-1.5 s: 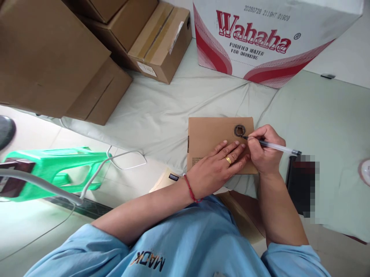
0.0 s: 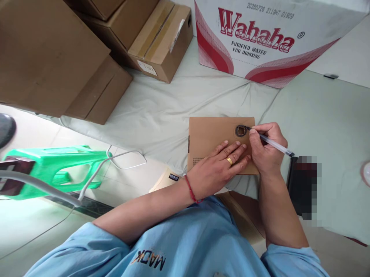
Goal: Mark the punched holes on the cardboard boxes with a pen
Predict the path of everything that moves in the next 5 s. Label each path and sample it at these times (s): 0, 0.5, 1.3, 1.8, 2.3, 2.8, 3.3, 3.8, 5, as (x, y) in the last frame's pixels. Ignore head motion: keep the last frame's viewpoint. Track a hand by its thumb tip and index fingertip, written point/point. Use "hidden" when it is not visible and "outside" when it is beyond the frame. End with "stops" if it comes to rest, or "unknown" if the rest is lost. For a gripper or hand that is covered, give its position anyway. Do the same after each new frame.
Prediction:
pen with clear barrel and black grip: (269, 141) (275, 140) (259, 139) stops
black smartphone: (303, 188) (303, 188) (302, 181) (300, 186) (264, 173) (245, 161) (257, 168) (297, 183) (292, 184)
small brown cardboard box with printed text and round hole: (222, 145) (222, 145) (221, 144) (220, 148) (219, 144) (219, 144) (219, 144) (221, 144) (207, 156)
left hand: (235, 169)/(249, 158) (235, 169)/(248, 157) (233, 170)/(245, 158) (228, 169)/(234, 152) (221, 170)/(228, 155) (223, 170)/(227, 155) (222, 171)/(228, 155) (221, 171)/(228, 156) (195, 176)/(196, 175)
right hand: (252, 130)/(252, 131) (258, 128)/(259, 126) (282, 181)/(313, 179) (283, 183)/(309, 187) (249, 176)/(276, 169) (230, 165)/(258, 157) (239, 171)/(269, 164) (280, 182)/(309, 183) (239, 156)/(238, 147)

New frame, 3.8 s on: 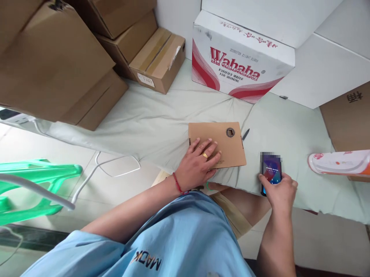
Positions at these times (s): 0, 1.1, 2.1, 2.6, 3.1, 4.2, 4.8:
small brown cardboard box with printed text and round hole: (216, 144) (207, 153) (203, 160) (318, 115) (321, 118) stops
long taped cardboard box with white label and hole: (158, 59) (158, 59) (158, 59) (158, 59) (158, 59) (159, 58) (164, 69)
left hand: (215, 169)/(220, 155) (194, 173)/(197, 171) (175, 174)/(177, 165) (181, 157)/(183, 152) (181, 158)/(183, 152) (176, 87)/(148, 63) (180, 99)/(155, 75)
right hand: (259, 174)/(279, 173) (230, 153)/(227, 148) (222, 169)/(221, 164) (330, 137)/(324, 132) (334, 127)/(332, 124) (207, 166)/(201, 162) (206, 166)/(200, 161)

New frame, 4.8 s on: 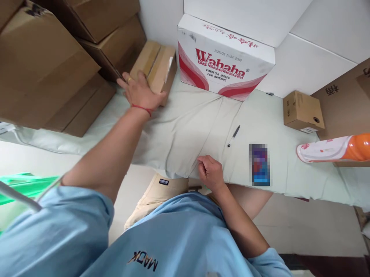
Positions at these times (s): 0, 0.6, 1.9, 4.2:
long taped cardboard box with white label and hole: (153, 72) (167, 101) (214, 159) (219, 138)
left hand: (170, 100)/(143, 78) (184, 118)/(167, 108) (190, 167)/(198, 149) (217, 165)/(207, 137)
right hand: (201, 164)/(195, 160) (202, 164)/(195, 160) (247, 151)/(239, 143) (232, 152)/(225, 143)

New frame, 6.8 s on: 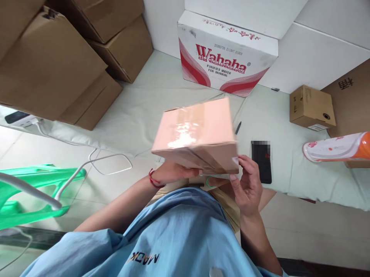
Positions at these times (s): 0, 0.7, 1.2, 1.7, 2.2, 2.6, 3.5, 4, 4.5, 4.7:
pen with clear barrel and black grip: (238, 130) (238, 130) (238, 130) (236, 133) (251, 93) (215, 95) (210, 98) (205, 98) (200, 98) (198, 98)
long taped cardboard box with white label and hole: (197, 137) (208, 142) (209, 156) (207, 152) (212, 153) stops
left hand: (206, 174)/(205, 160) (198, 143)/(196, 132) (204, 164)/(193, 142) (214, 170)/(214, 157) (235, 176)/(233, 158) (233, 172)/(232, 164) stops
right hand: (232, 175)/(239, 160) (211, 184)/(239, 162) (225, 178)/(217, 169) (241, 134)/(237, 133) (237, 87)/(246, 96) (204, 100)/(207, 102) (208, 106)/(208, 110) (206, 107)/(207, 113) (206, 107)/(209, 115) (207, 106)/(210, 116)

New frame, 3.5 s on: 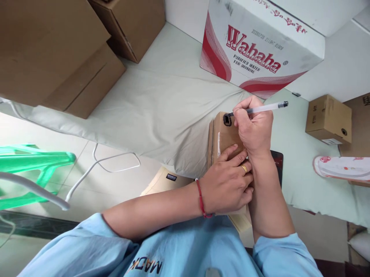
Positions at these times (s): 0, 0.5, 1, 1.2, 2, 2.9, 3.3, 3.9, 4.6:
pen with clear barrel and black grip: (258, 109) (257, 111) (257, 112) (257, 113) (260, 110) (251, 106) (244, 107) (262, 150) (266, 157)
left hand: (254, 187)/(252, 178) (253, 187)/(252, 177) (253, 187)/(253, 176) (254, 186)/(253, 177) (254, 186)/(254, 177) (255, 186)/(254, 177) (254, 186)/(253, 176) (254, 186)/(248, 178) (258, 188)/(250, 186)
right hand: (237, 111)/(238, 117) (236, 112)/(237, 120) (237, 112)/(239, 123) (238, 112)/(240, 124) (246, 106)/(245, 119) (243, 105)/(241, 114) (239, 109)/(237, 114) (263, 147)/(260, 139) (261, 171)/(279, 173)

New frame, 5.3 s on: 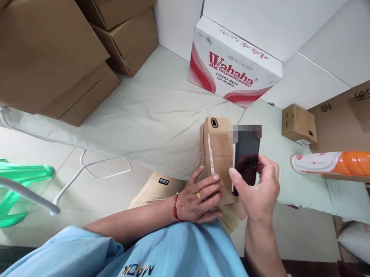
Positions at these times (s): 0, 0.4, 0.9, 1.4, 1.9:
black smartphone: (246, 159) (212, 148) (213, 149) (267, 168) (259, 170)
long taped cardboard box with white label and hole: (218, 159) (212, 158) (211, 158) (220, 160) (219, 161)
left hand: (221, 215)/(221, 199) (216, 203)/(220, 203) (216, 203)/(219, 201) (213, 202)/(222, 198) (182, 175)/(184, 175)
right hand: (233, 167)/(253, 156) (210, 157)/(230, 149) (210, 156)/(232, 147) (257, 168)/(273, 170) (248, 171)/(269, 170)

